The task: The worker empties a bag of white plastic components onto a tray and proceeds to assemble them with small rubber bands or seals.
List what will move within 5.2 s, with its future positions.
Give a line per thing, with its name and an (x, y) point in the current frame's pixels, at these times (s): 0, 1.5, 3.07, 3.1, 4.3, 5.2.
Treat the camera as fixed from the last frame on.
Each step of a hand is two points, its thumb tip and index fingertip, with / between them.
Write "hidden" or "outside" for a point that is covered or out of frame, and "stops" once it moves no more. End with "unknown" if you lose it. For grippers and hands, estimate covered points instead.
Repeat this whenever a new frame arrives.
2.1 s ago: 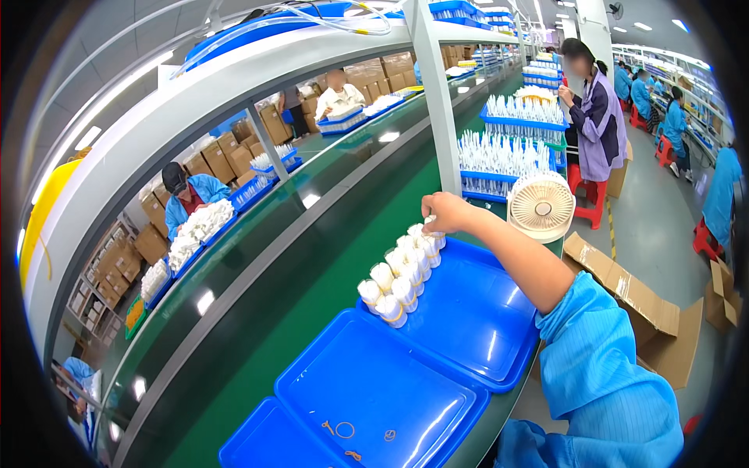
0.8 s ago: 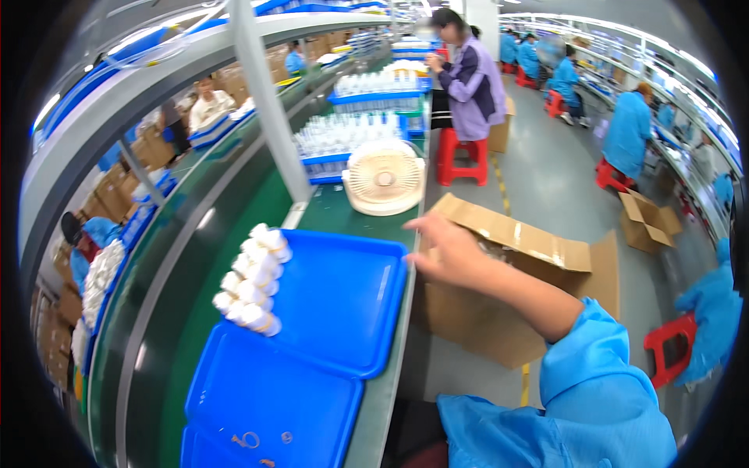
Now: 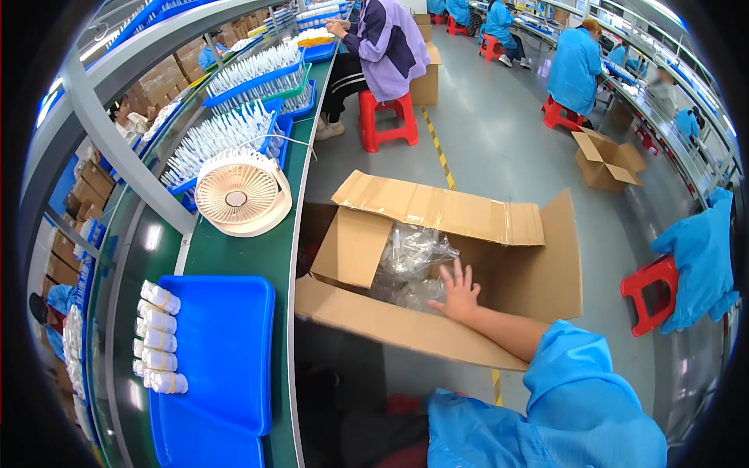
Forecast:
large clear plastic bag: (412, 287) (265, 187) (243, 457) (246, 458) outside outside
pile of white plastic components: hidden (438, 431) outside outside outside hidden
right hand: (433, 308)/(445, 274) (484, 332)/(469, 323) outside/(216, 456) outside/(212, 457) outside/(196, 457) unknown

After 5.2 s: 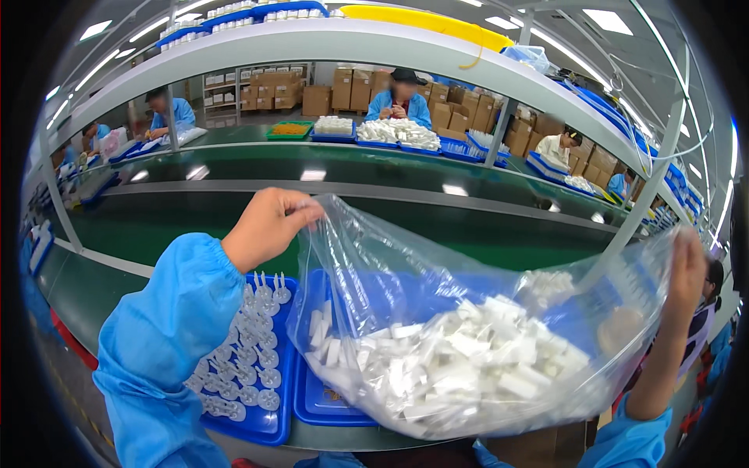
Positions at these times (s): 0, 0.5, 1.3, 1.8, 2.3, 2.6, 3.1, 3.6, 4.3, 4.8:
large clear plastic bag: (468, 328) (497, 282) (539, 256) (555, 241) (562, 215) (551, 210) (469, 174) (457, 147) (431, 126) (306, 132)
pile of white plastic components: (451, 363) (436, 322) (418, 323) (424, 337) (486, 331) (457, 345) (402, 347) (412, 343) (420, 341) (420, 341)
left hand: (316, 214)/(317, 220) (327, 255)/(329, 256) (376, 237)/(374, 238) (411, 263)/(413, 264) (404, 308)/(413, 257) (531, 219)/(519, 174) (409, 188)/(414, 182) (416, 114)/(426, 111) (419, 96)/(419, 67) (146, 158)/(151, 146)
right hand: (680, 238)/(671, 233) (637, 100)/(633, 98) (641, 70)/(638, 65) (652, 70)/(652, 72) (592, 14)/(590, 17) (458, 0)/outside (538, 259)/(518, 252) (519, 285)/(501, 279) (526, 284)/(535, 258) (439, 460)/(433, 449)

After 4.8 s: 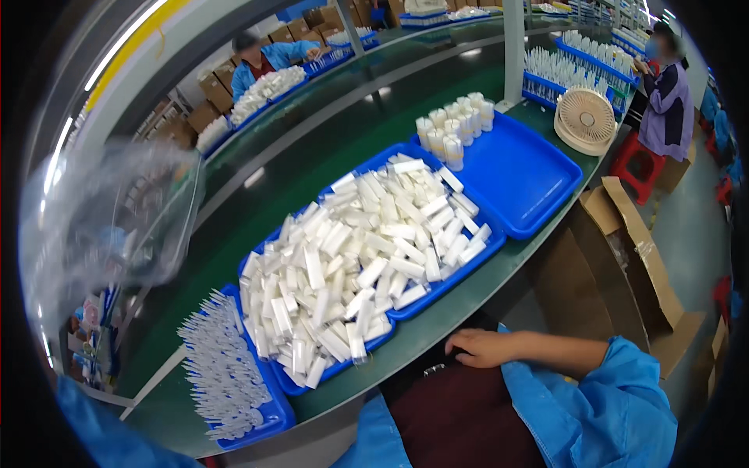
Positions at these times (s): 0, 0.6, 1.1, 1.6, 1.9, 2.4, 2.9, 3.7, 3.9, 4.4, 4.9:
large clear plastic bag: (105, 222) (130, 414) (144, 388) (149, 296) (225, 129) (434, 170) (625, 253) hidden hidden hidden hidden
left hand: (62, 324)/(64, 315) (323, 345)/(317, 341) (289, 331)/(283, 324) (75, 286)/(82, 264) (199, 167)/(212, 157) (354, 133)/(354, 133) (600, 310)/(639, 251) (342, 467)/(351, 453) (280, 429)/(273, 417) (256, 402)/(251, 389) (262, 411)/(256, 405)
right hand: (460, 361)/(449, 351) (428, 352)/(417, 341) (464, 236)/(466, 204) (258, 459)/(203, 245) (333, 231)/(326, 179) (444, 272)/(468, 239) (625, 272)/(609, 231) (633, 250)/(631, 242) (559, 246)/(553, 239) (398, 228)/(379, 217) (479, 189)/(471, 160)

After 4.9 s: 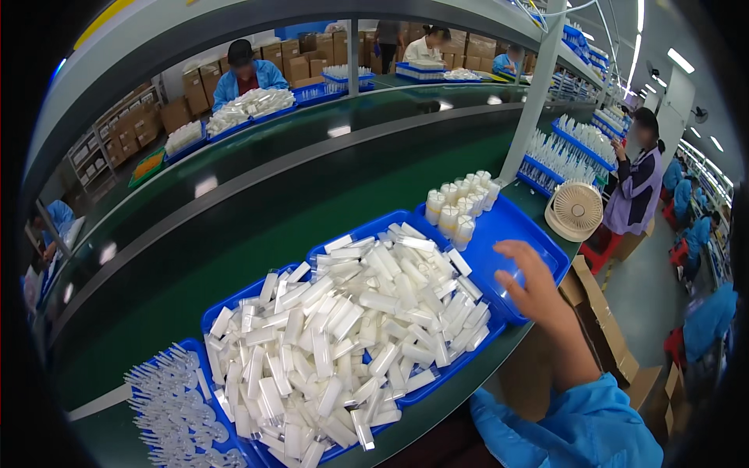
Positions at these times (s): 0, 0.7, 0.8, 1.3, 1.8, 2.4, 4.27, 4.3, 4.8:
bunch of yellow rubber bands: hidden hidden hidden hidden hidden outside (472, 118) (484, 159) (461, 303)
left hand: outside outside outside outside (322, 460)/(304, 457) (336, 454)/(316, 450) unknown
right hand: (501, 279)/(499, 251) (485, 330)/(455, 305) (481, 324)/(456, 300) (430, 301)/(415, 281) (280, 363)/(260, 359) outside (483, 97)/(477, 90) (490, 143)/(487, 139) (464, 301)/(444, 270)

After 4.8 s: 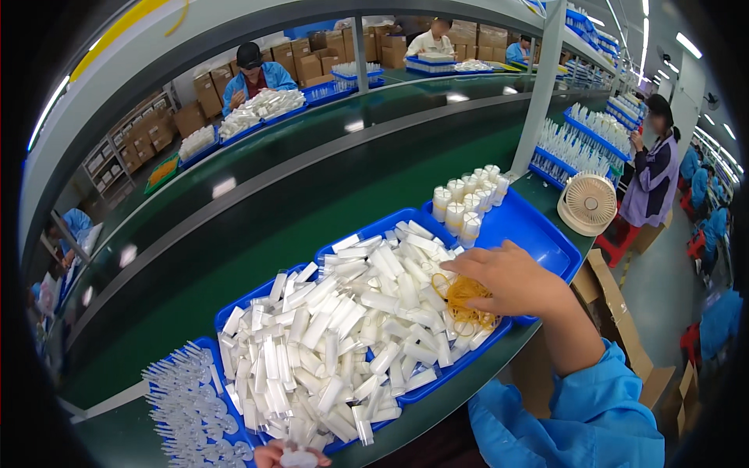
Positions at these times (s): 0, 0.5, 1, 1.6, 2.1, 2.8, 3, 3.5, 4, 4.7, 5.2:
clear pronged plastic holder: (298, 457) (366, 434) (312, 450) (395, 448) (390, 438) (376, 451) (362, 457) (371, 440) (373, 437) (349, 450) (369, 442)
white plastic sleeve component: hidden hidden outside (425, 371) (417, 391) (388, 440) (368, 432) (393, 424) (398, 432) (350, 424) (393, 425)
white plastic sleeve component: hidden hidden hidden hidden hidden hidden hidden (385, 371) (396, 395) (344, 417) (375, 420)
left hand: (294, 467)/(278, 452) (371, 447)/(361, 440) (339, 457)/(296, 459) (400, 465)/(396, 460) (394, 451)/(393, 449) (380, 462)/(368, 455) (366, 460)/(351, 453) (374, 447)/(377, 448) (377, 451)/(384, 453) (347, 457)/(339, 450) (372, 451)/(374, 451)
right hand: (470, 299)/(451, 267) (391, 304)/(383, 290) outside/(363, 462) (425, 367)/(416, 334) (424, 383)/(424, 372) (375, 419)/(348, 399) (369, 351)/(344, 353) (383, 366)/(368, 346) (389, 383)/(388, 378) (341, 337)/(316, 327) (332, 363)/(334, 339)

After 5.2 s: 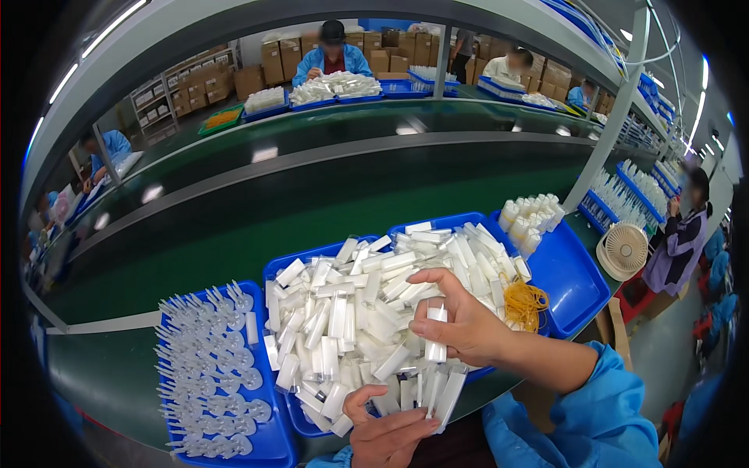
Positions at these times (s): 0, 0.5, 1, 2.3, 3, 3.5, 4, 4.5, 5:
clear pronged plastic holder: (421, 414) (422, 412) (418, 422) (427, 415) (445, 420) (453, 438) (466, 429) (446, 434) (429, 429)
white plastic sleeve component: (449, 398) (447, 402) (436, 409) (445, 393) (467, 406) (478, 417) hidden hidden hidden
white plastic sleeve component: (433, 392) (426, 394) hidden (417, 386) (436, 397) (448, 413) (456, 404) hidden hidden
white plastic sleeve component: (435, 333) (447, 365) (426, 393) hidden hidden hidden hidden hidden hidden
white plastic sleeve component: hidden hidden hidden (439, 348) (476, 367) (480, 392) (474, 405) (439, 412) hidden
left hand: (421, 425)/(427, 423) (421, 427)/(428, 424) (411, 422)/(403, 417) (418, 420)/(422, 418) (439, 433)/(448, 432) (443, 442)/(456, 436) (461, 444)/(426, 388) (421, 408)/(430, 386) (462, 443)/(457, 430)
right hand: (414, 326)/(414, 305) (446, 349)/(443, 345) (429, 381)/(411, 368) (446, 355)/(422, 354) (483, 360)/(459, 356) (491, 390)/(470, 386) (473, 405)/(444, 370) (445, 448)/(428, 410) (481, 394)/(479, 359)

